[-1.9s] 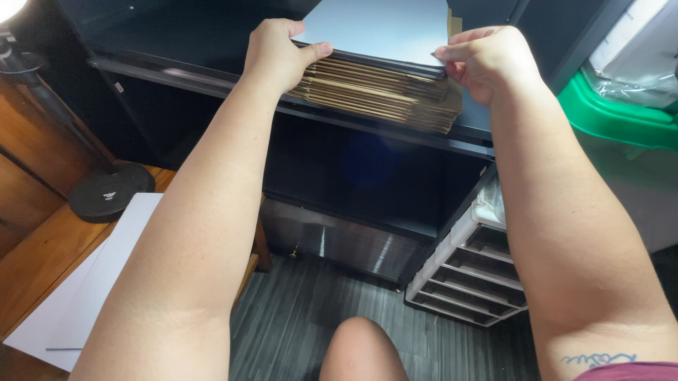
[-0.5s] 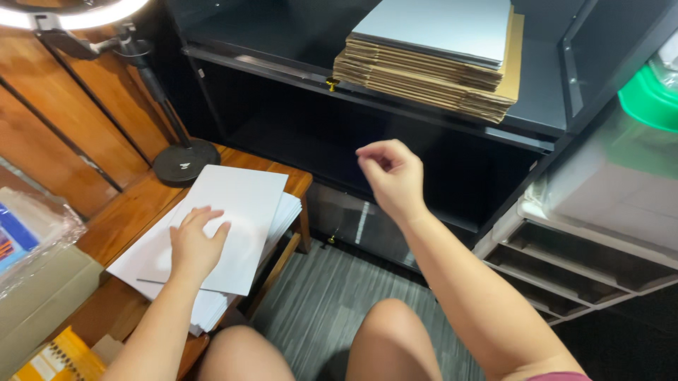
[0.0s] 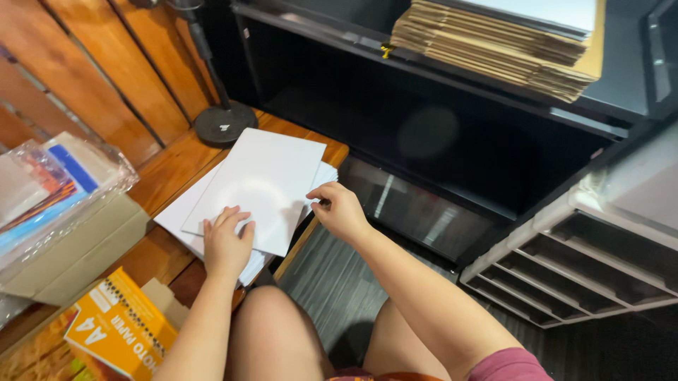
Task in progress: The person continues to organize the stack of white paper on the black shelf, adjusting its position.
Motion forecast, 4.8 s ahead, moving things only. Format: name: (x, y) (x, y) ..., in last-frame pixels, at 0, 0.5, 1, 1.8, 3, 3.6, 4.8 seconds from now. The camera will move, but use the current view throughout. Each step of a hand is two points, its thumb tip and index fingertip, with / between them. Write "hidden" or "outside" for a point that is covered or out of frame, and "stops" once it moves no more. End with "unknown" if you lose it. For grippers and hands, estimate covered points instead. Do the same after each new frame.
left hand: (253, 225)/(249, 217) (255, 222)/(252, 214) (257, 223)/(257, 216) (256, 222)/(256, 215) (256, 222)/(256, 213) (267, 233)/(266, 220) (265, 248)/(263, 218)
right hand: (315, 205)/(310, 196) (274, 269)/(276, 216) (268, 258)/(280, 214) (264, 256)/(280, 214) (265, 251)/(281, 214) (265, 249)/(282, 214) (265, 260)/(281, 216)

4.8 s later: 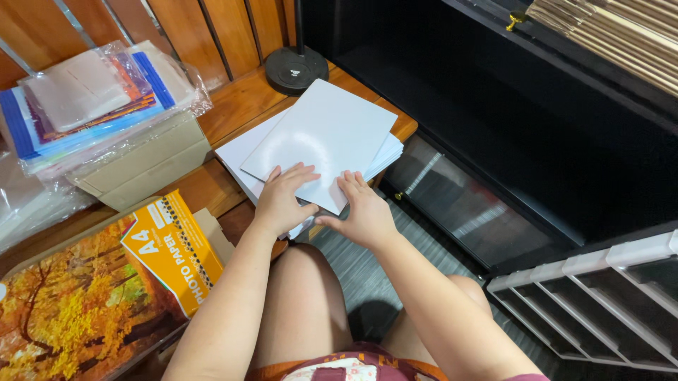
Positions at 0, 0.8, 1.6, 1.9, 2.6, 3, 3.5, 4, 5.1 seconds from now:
left hand: (316, 209)/(320, 179) (291, 190)/(265, 153) (260, 159)/(245, 144) (266, 166)/(250, 152) (285, 186)/(262, 180) (290, 186)/(266, 170) (292, 183)/(277, 171) stops
right hand: (318, 222)/(340, 181) (345, 199)/(360, 184) (339, 202)/(364, 179) (350, 203)/(372, 176) (370, 190)/(376, 161) (373, 185)/(379, 158) (351, 179)/(355, 164) stops

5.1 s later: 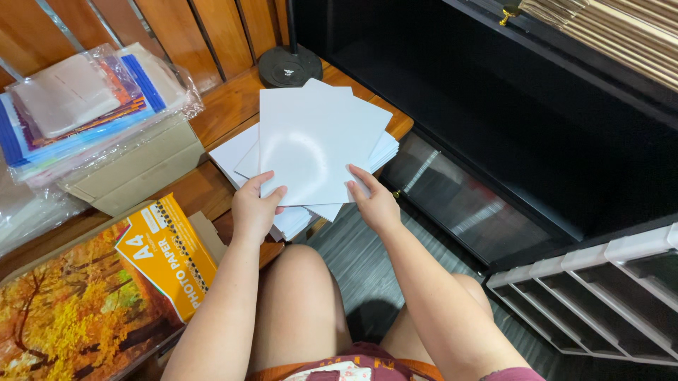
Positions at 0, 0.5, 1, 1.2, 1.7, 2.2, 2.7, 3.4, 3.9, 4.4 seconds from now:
glossy white paper sheet: (311, 145) (311, 145) (312, 146) (312, 145) (314, 145) (318, 141) (372, 97) outside outside outside
left hand: (283, 187)/(269, 174) (282, 187)/(270, 175) (284, 188)/(270, 175) (283, 188)/(269, 175) (277, 186)/(253, 174) (280, 179)/(256, 163) (322, 172)/(270, 114) (577, 9)/outside outside outside
right hand: (350, 182)/(350, 166) (350, 183)/(349, 166) (351, 182)/(349, 165) (350, 183)/(349, 165) (364, 173)/(377, 163) (363, 178)/(365, 162) (417, 153)/(420, 128) outside outside outside

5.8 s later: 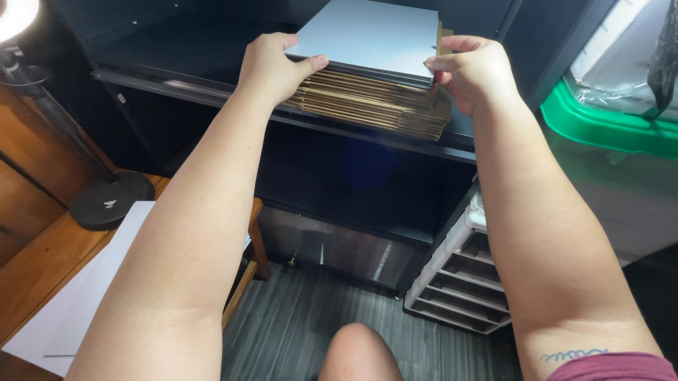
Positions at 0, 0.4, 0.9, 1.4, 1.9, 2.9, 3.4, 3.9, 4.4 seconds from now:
glossy white paper sheet: (371, 37) (371, 34) (362, 68) (362, 68) (362, 68) hidden hidden hidden hidden
left hand: (326, 59)/(293, 36) (310, 57)/(295, 38) (279, 147)/(275, 123) (160, 308)/(154, 297) (156, 324)/(150, 315) (176, 356)/(173, 322) stops
right hand: (427, 62)/(440, 42) (420, 62)/(424, 63) (419, 91)/(417, 94) (286, 204)/(284, 199) (199, 309)/(193, 297) (177, 363)/(174, 310) (174, 364)/(176, 309) (177, 362)/(179, 310) (183, 360)/(178, 310)

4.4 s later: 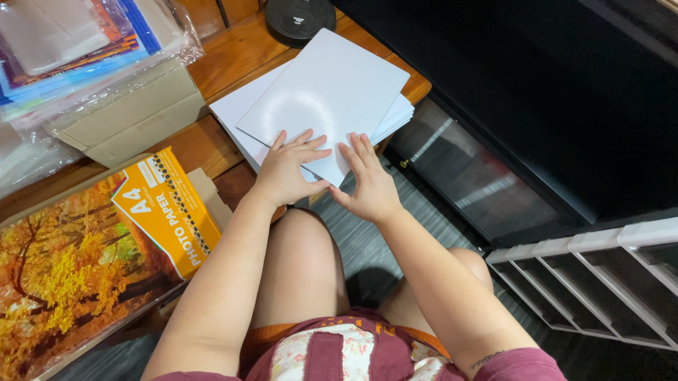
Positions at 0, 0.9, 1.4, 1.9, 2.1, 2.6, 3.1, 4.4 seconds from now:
left hand: (328, 185)/(331, 153) (332, 177)/(330, 157) (330, 162)/(328, 154) (312, 160)/(288, 146) (303, 156)/(268, 144) (261, 113)/(228, 107) (268, 113)/(247, 100) (290, 140)/(263, 122)
right hand: (328, 190)/(339, 147) (328, 189)/(340, 148) (341, 169)/(349, 143) (343, 165)/(345, 147) (343, 155)/(352, 138) (345, 153)/(359, 135) (354, 151)/(375, 131) (378, 150)/(384, 135)

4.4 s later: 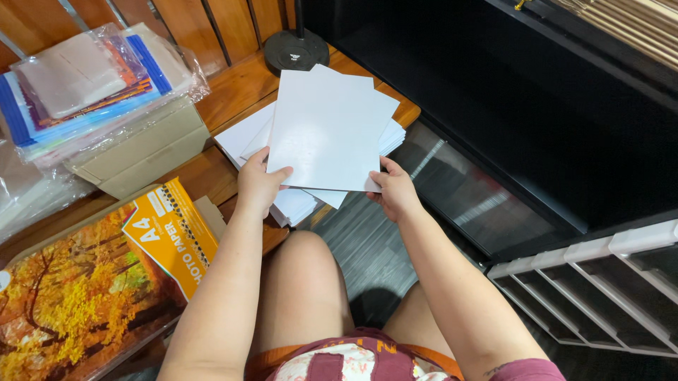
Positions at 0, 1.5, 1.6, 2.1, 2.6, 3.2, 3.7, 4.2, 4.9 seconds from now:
glossy white paper sheet: (325, 130) (325, 129) (325, 129) (327, 120) (386, 34) outside outside outside outside
left hand: (290, 168)/(265, 152) (289, 170)/(263, 153) (289, 169)/(263, 150) (296, 174)/(269, 139) (335, 108)/(297, 56) outside outside outside outside
right hand: (373, 172)/(378, 158) (368, 174)/(370, 166) (369, 174)/(370, 165) (376, 162)/(378, 147) (462, 95)/(463, 73) outside outside outside outside

